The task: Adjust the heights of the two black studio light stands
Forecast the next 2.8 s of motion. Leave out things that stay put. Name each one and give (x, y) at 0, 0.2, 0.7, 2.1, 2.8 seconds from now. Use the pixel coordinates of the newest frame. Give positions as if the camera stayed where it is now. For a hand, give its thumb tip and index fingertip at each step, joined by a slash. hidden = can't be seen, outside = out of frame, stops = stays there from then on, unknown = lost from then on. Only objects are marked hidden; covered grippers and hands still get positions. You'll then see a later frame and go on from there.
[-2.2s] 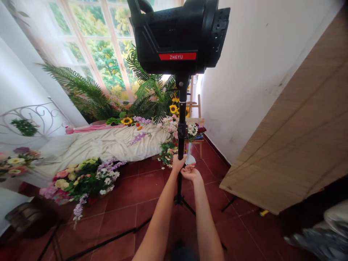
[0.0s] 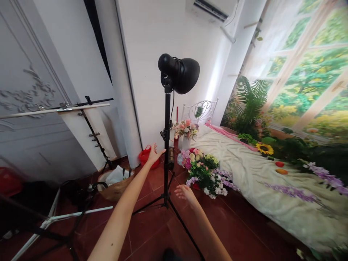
left hand: (164, 150)/(156, 144) (173, 149)/(168, 144) (172, 143)/(170, 147) (170, 156)/(169, 158) (169, 155)/(169, 158)
right hand: (179, 185)/(178, 188) (177, 180)/(177, 182) (171, 161)/(174, 157) (172, 162)/(169, 159) (173, 161)/(171, 161)

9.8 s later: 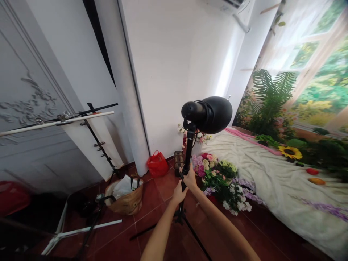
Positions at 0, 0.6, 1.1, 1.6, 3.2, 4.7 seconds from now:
black light stand with round reflector lamp: (187, 161) (187, 166) (186, 167) stops
right hand: (181, 170)/(184, 167) (183, 183)/(185, 176) (192, 182)/(189, 179) (189, 179)/(187, 178) (187, 176)/(189, 180) (189, 182)/(191, 180)

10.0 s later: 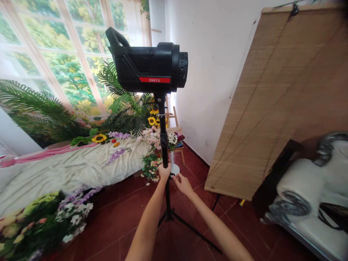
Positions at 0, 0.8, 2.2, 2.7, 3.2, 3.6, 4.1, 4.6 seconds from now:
black light stand with boxy ZHEYU LED light: (164, 137) (164, 137) (165, 137) (166, 134) (166, 133) (166, 147) (166, 154) (166, 156)
left hand: (170, 163)/(169, 167) (170, 164)/(169, 167) (169, 165)/(169, 167) (169, 166)/(168, 169) (172, 170)/(169, 170) (170, 173)/(168, 168) stops
right hand: (174, 177)/(176, 180) (174, 178)/(175, 174) (157, 154)/(160, 157) (156, 148)/(158, 151) (156, 147)/(158, 152) (159, 161)/(160, 162) (159, 168)/(159, 167) (160, 171)/(163, 171)

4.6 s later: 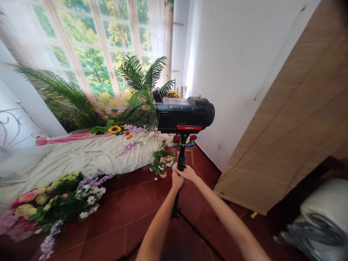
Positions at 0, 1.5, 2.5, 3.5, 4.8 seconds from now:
black light stand with boxy ZHEYU LED light: (182, 154) (183, 155) (183, 155) (183, 155) (179, 171)
right hand: (176, 169)/(178, 169) (188, 176)/(189, 180) (187, 173)/(191, 179) (190, 174)/(187, 180) outside

